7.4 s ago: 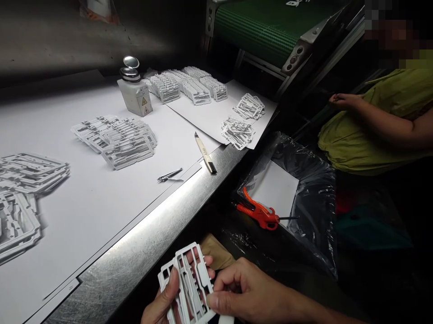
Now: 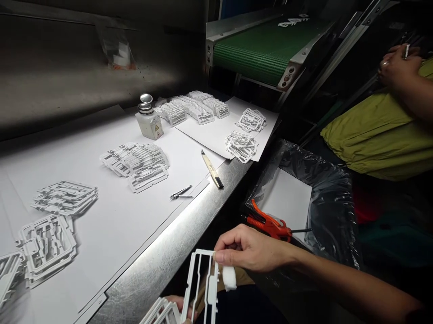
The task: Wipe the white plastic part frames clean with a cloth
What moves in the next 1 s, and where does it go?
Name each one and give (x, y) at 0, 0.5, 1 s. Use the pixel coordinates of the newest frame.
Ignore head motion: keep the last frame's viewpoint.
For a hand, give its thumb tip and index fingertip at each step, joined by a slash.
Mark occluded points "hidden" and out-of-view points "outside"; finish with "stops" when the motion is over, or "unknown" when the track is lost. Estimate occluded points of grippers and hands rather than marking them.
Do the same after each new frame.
single white plastic frame: (202, 290) (205, 296) (205, 315)
small white cloth: (229, 277) (231, 287) (228, 297)
right hand: (217, 258)/(217, 265) (217, 271)/(218, 275) (214, 282)/(216, 287)

